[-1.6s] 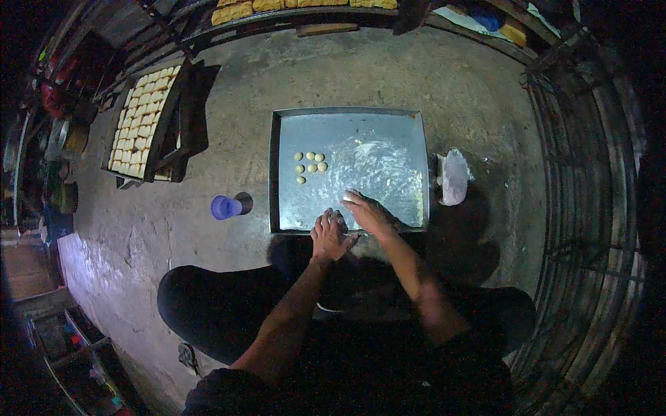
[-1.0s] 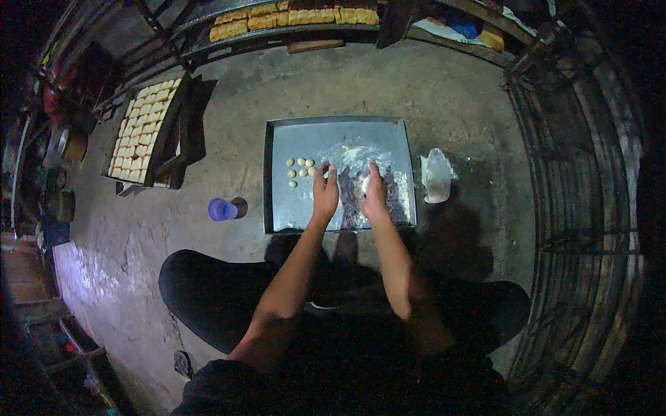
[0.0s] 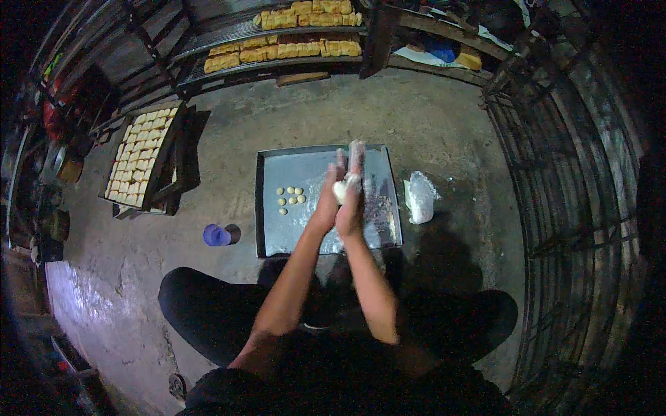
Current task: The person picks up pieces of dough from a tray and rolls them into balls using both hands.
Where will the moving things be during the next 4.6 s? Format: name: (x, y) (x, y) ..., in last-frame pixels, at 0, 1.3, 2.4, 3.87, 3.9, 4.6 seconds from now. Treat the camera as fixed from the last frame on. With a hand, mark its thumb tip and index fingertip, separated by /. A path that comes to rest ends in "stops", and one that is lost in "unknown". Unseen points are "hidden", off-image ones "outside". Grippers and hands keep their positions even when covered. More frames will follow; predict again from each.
left hand: (329, 164)/(349, 161) (306, 159)/(340, 149) (317, 158)/(338, 151) (333, 183)/(337, 182) (333, 184)/(337, 182) (333, 187)/(334, 187)
right hand: (346, 173)/(354, 144) (335, 177)/(339, 141) (350, 169)/(347, 136) (343, 198)/(344, 180) (343, 198)/(344, 179) (345, 198)/(344, 185)

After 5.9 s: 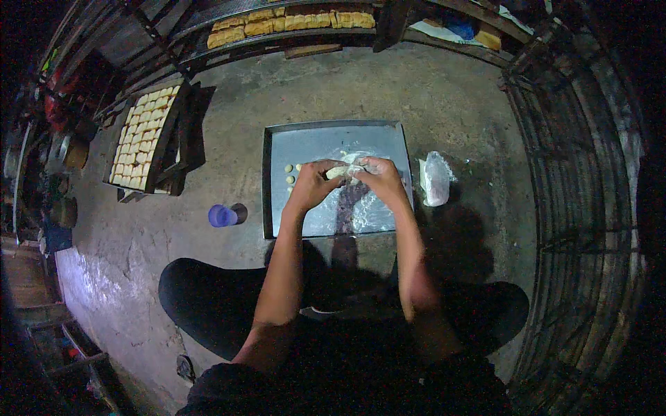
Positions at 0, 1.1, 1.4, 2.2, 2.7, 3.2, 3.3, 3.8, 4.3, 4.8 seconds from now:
dough piece (small ball): (354, 170) (363, 170) (370, 172) (389, 168) (374, 165) (347, 166) (347, 167) (317, 160) hidden hidden
dough piece (oblong lump): (336, 172) (342, 170) (341, 173) (361, 200) (367, 211) stops
left hand: (345, 178)/(346, 168) (349, 177)/(348, 165) (346, 179)/(346, 169) (362, 207)/(360, 193) (351, 163)/(357, 162) (335, 150)/(359, 147) (336, 151)/(361, 149) (306, 139)/(319, 122) (293, 145)/(314, 137) (305, 148)/(336, 132)
right hand: (356, 174)/(356, 168) (362, 174)/(363, 167) (375, 172)/(380, 167) (394, 167)/(389, 165) (381, 164)/(373, 161) (347, 173)/(351, 162) (349, 172)/(356, 159) (346, 164)/(348, 142) (305, 216)/(313, 152) (344, 191)/(357, 144)

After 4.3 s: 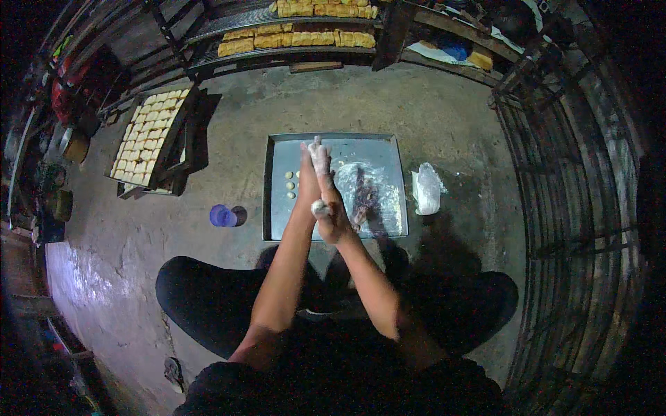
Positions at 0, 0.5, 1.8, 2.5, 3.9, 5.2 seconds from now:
left hand: (301, 145)/(320, 141) (314, 148)/(340, 137) (320, 144)/(346, 123) (322, 143)/(342, 118) (311, 151)/(360, 133) (298, 149)/(333, 128)
right hand: (313, 203)/(322, 150) (349, 185)/(359, 147) (370, 173)/(368, 133) (377, 184)/(372, 132) (323, 201)/(307, 131) (322, 223)/(299, 168)

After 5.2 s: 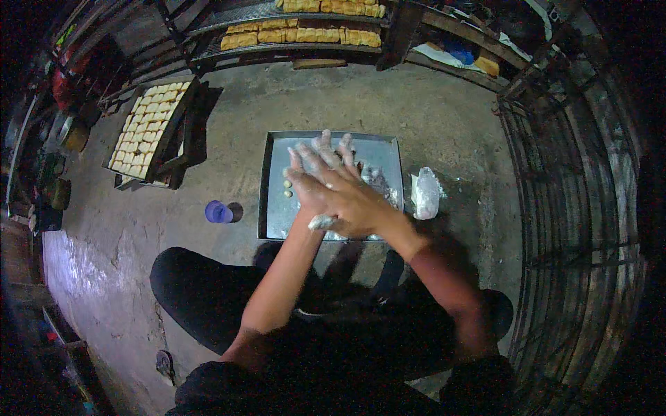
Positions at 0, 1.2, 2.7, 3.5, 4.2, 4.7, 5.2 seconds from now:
left hand: (290, 153)/(327, 131) (311, 163)/(351, 145) (300, 165)/(344, 143) (299, 154)/(350, 136) (299, 157)/(338, 139) stops

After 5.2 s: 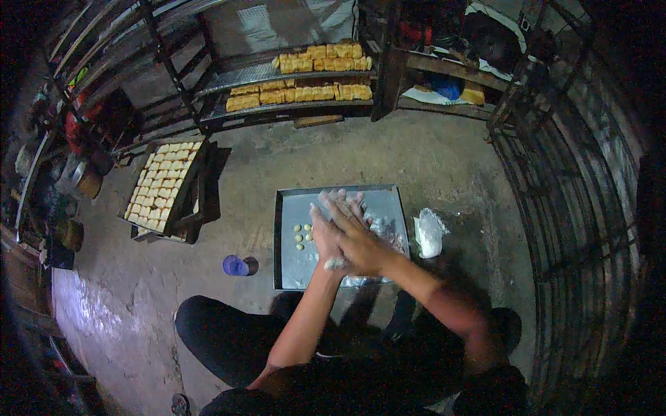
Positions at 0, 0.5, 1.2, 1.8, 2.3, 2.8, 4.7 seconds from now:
left hand: (312, 210)/(345, 190) (316, 199)/(352, 185) (329, 191)/(355, 175) (332, 194)/(364, 181) (323, 197)/(359, 184) (309, 201)/(336, 179) (309, 188)/(349, 179)
right hand: (323, 267)/(317, 210) (334, 248)/(331, 192) (316, 268)/(297, 199) (323, 245)/(312, 183) (318, 237)/(313, 177) (307, 222)/(308, 167) (324, 212)/(332, 163)

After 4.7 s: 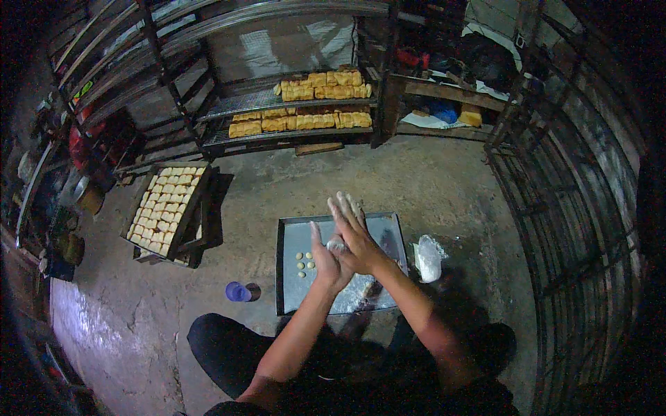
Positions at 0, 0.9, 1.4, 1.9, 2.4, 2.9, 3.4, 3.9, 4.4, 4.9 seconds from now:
dough piece (small ball): hidden hidden hidden hidden (318, 250) (320, 255) (317, 283) stops
dough piece (oblong lump): (369, 289) (369, 289) (369, 289) (369, 289) (369, 289) (369, 289) (369, 289) (363, 288) (370, 281) (358, 263)
left hand: (311, 224)/(350, 214) (311, 239)/(319, 213) (307, 235)/(334, 212) (333, 226)/(348, 216) (300, 218)/(333, 204) (272, 220)/(291, 216) (271, 212)/(294, 208) (299, 219)/(316, 222) (362, 262)/(356, 264) (350, 271)/(339, 255)
right hand: (327, 248)/(334, 200) (308, 290)/(300, 229) (313, 290)/(306, 227) (330, 255)/(329, 212) (341, 256)/(331, 236) (332, 253)/(332, 245) (318, 287)/(325, 278) (367, 296)/(370, 281) (363, 294)/(366, 278) (360, 265)/(359, 261)

